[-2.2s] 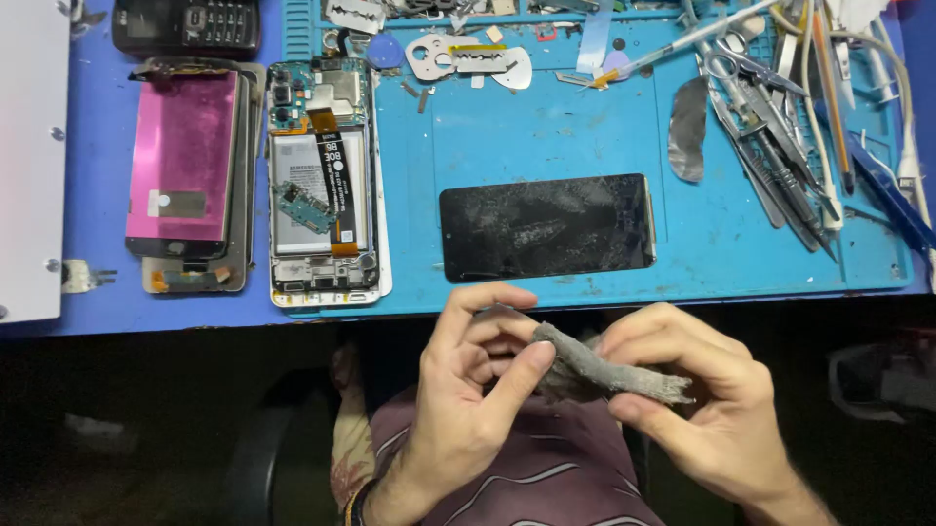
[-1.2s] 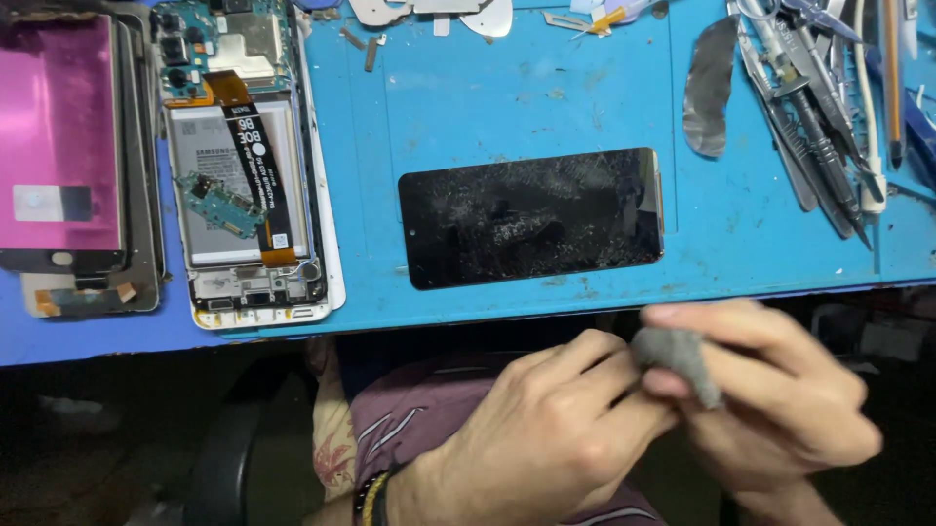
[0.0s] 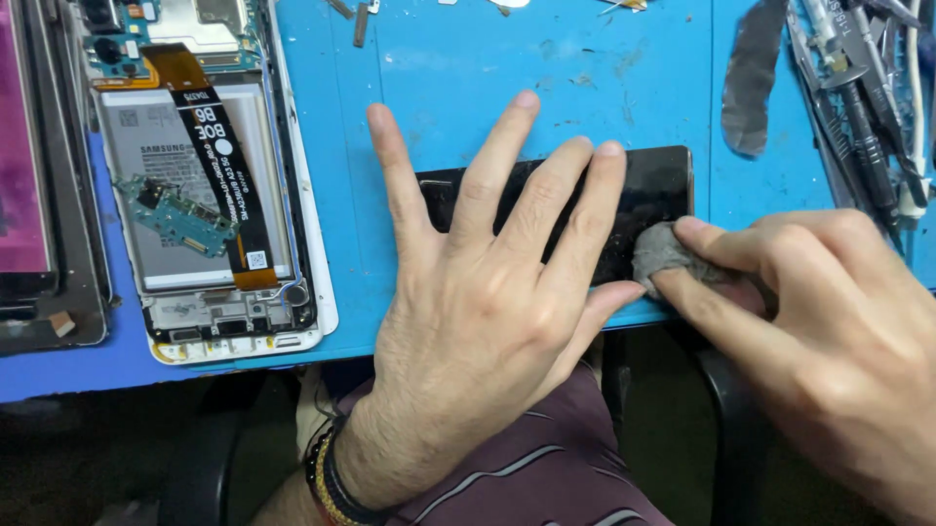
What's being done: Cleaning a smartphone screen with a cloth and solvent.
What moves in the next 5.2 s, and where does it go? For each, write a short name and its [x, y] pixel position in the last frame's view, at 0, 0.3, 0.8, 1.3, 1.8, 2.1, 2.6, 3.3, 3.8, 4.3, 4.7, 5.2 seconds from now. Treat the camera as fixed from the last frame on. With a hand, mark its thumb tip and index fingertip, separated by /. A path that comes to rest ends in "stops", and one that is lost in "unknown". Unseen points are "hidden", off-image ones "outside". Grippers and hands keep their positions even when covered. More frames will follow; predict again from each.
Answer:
gray cleaning cloth: [676, 260] [673, 259] [646, 193] [662, 160] [676, 164] [660, 158] [658, 156] [688, 190] [678, 193] [682, 199] [637, 173] [623, 174]
left hand: [645, 293]/[613, 151] [645, 287]/[617, 134] [645, 279]/[603, 186] [594, 251]/[593, 196] [579, 248]/[582, 218] [579, 250]/[581, 222] [574, 249]/[568, 243] [609, 338]/[614, 313] [615, 323]/[622, 298] [597, 311]/[623, 278] stops
right hand: [711, 311]/[662, 263] [699, 318]/[655, 264] [680, 256]/[633, 197] [692, 195]/[636, 156] [697, 193]/[644, 143] [687, 198]/[631, 145] [699, 194]/[630, 154] [747, 241]/[666, 207] [733, 241]/[660, 214] [751, 247]/[665, 219] [683, 252]/[611, 185] [703, 206]/[605, 181]

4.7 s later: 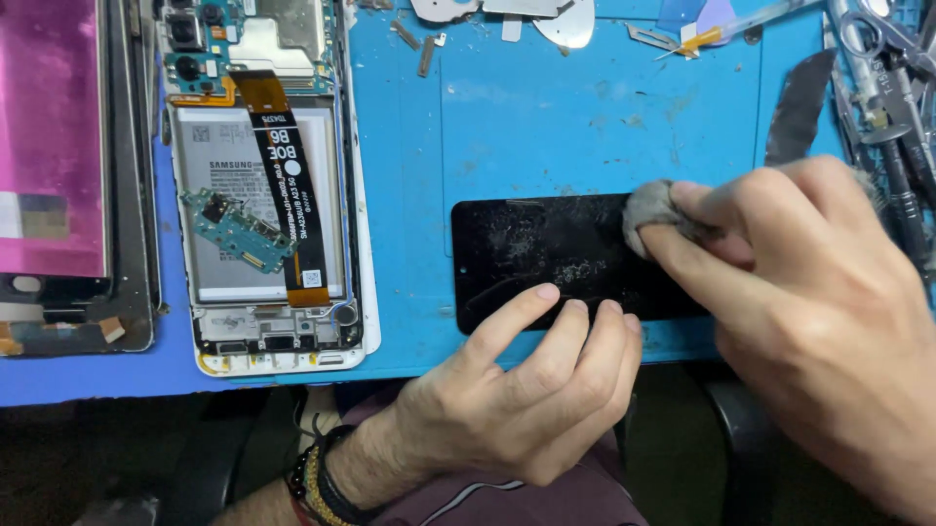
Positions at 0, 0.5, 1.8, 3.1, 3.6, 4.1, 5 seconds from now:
gray cleaning cloth: [657, 213] [643, 213] [636, 235] [648, 252] [643, 242] [612, 246] [572, 190]
left hand: [620, 350]/[638, 317] [617, 346]/[636, 320] [610, 342]/[629, 322] [605, 339]/[629, 320] [609, 351]/[629, 320] [605, 360]/[618, 335] [593, 346]/[595, 351]
right hand: [697, 293]/[631, 223] [719, 250]/[626, 219] [695, 299]/[625, 250] [717, 296]/[637, 269] [717, 317]/[627, 256] [676, 302]/[600, 261] [617, 250]/[547, 184]

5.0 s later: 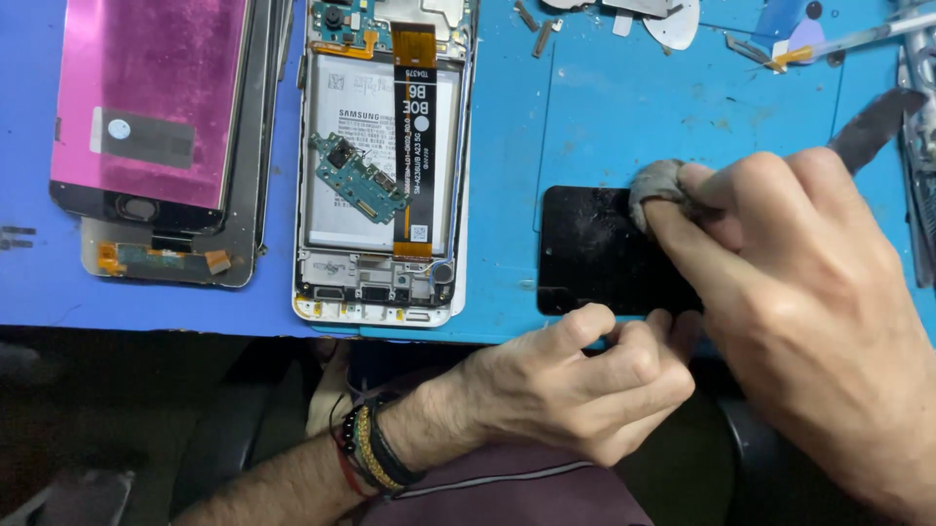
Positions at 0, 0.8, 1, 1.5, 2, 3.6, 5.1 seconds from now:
gray cleaning cloth: [661, 190] [658, 222] [644, 199] [633, 208] [772, 345] [352, 487] hidden
left hand: [672, 334]/[670, 340] [681, 351]/[669, 346] [675, 356]/[669, 347] [676, 355]/[664, 349] [685, 354]/[697, 325] outside/[310, 359] unknown
right hand: [695, 250]/[638, 182] [694, 299]/[647, 233] [686, 252]/[624, 200] [671, 264]/[613, 209] [818, 404]/[759, 358] unknown

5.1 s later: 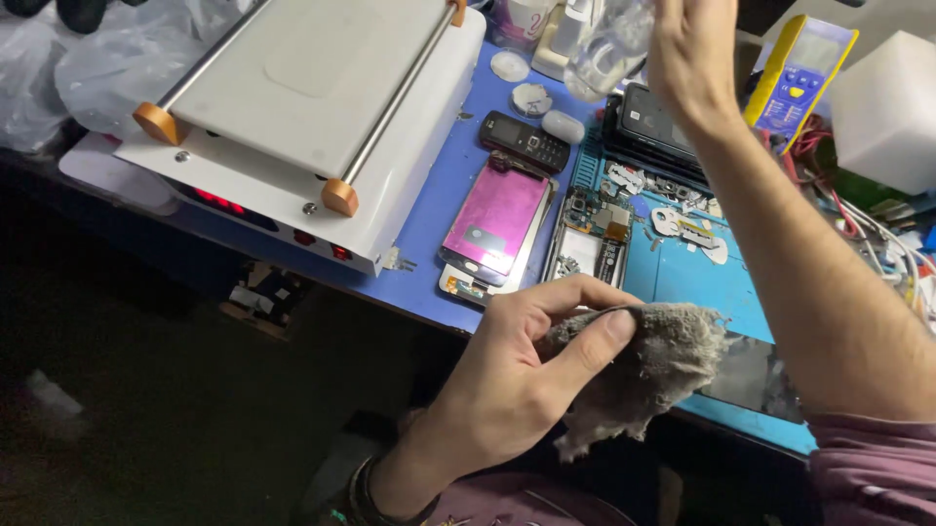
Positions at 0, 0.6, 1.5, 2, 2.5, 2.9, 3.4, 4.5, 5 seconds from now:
gray cleaning cloth: [646, 368] [628, 329] [810, 444] [804, 460] [768, 366] [744, 358] [749, 355] [726, 340] [723, 334]
clear plastic solvent bottle: [608, 50] [597, 91] hidden hidden hidden hidden hidden hidden hidden
left hand: [627, 333]/[647, 329] [635, 327]/[641, 317] [767, 423]/[784, 434] [778, 485]/[783, 451] [734, 406]/[757, 391] [732, 416]/[752, 401] [729, 411]/[749, 399] stops
right hand: outside/[659, 9] [702, 186]/[697, 126] [807, 471]/[799, 451] [797, 473]/[784, 445] [786, 400]/[763, 370] [762, 399]/[736, 364] [761, 386]/[733, 355] [742, 384]/[710, 343] [740, 376]/[705, 336]

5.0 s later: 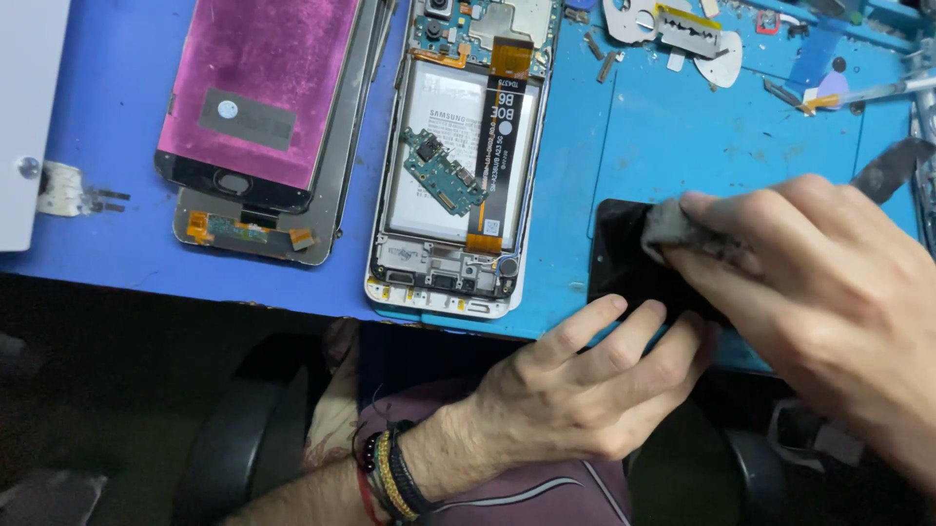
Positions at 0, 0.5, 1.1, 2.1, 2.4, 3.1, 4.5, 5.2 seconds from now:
gray cleaning cloth: [680, 232] [656, 235] [619, 222] [629, 220] [607, 240] [686, 238] [648, 249] [675, 260]
left hand: [670, 361]/[697, 334] [667, 365]/[697, 333] [673, 366]/[699, 338] [670, 366]/[703, 339] [675, 374]/[713, 357] stops
right hand: [699, 301]/[649, 239] [681, 292]/[636, 242] [667, 279]/[622, 228] [676, 289]/[630, 237] [659, 305]/[610, 244] [692, 307]/[653, 250] [691, 309]/[651, 252] [705, 335]/[663, 269]

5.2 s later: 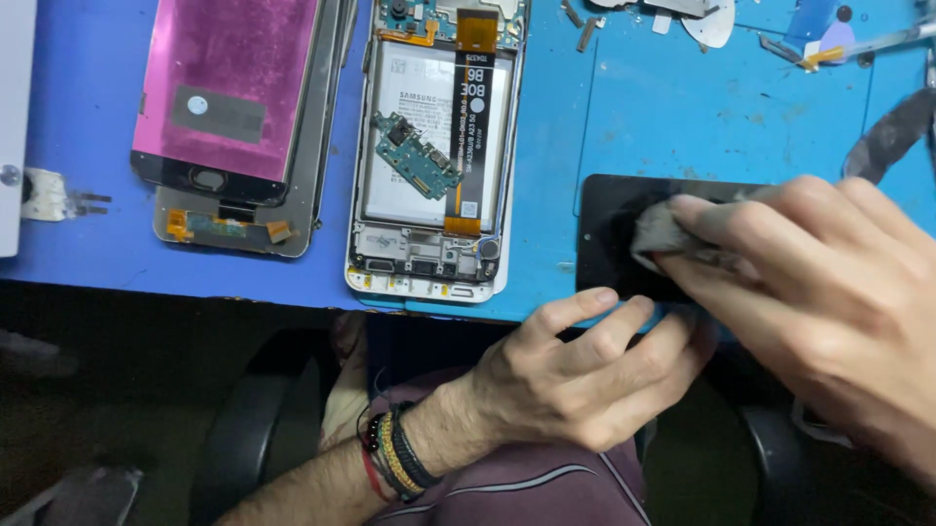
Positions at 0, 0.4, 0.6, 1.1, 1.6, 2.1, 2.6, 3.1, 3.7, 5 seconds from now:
gray cleaning cloth: [668, 237] [651, 249] [632, 239] [633, 233] [631, 199] [638, 219] [635, 238] [630, 247] [596, 247] [589, 257]
left hand: [674, 348]/[707, 336] [673, 352]/[705, 336] [669, 349]/[702, 334] [666, 347]/[695, 335] [664, 346]/[699, 331] [660, 348]/[695, 332] [638, 382]/[666, 378] [637, 368]/[650, 370] [638, 391]/[617, 385] [627, 406]/[608, 403]
right hand: [702, 314]/[657, 247] [689, 313]/[642, 250] [670, 307]/[631, 248] [675, 304]/[637, 242] [667, 267]/[630, 221] [663, 296]/[620, 241] [652, 303]/[612, 252] [650, 306]/[614, 262] [643, 306]/[597, 256] [637, 316]/[596, 276]

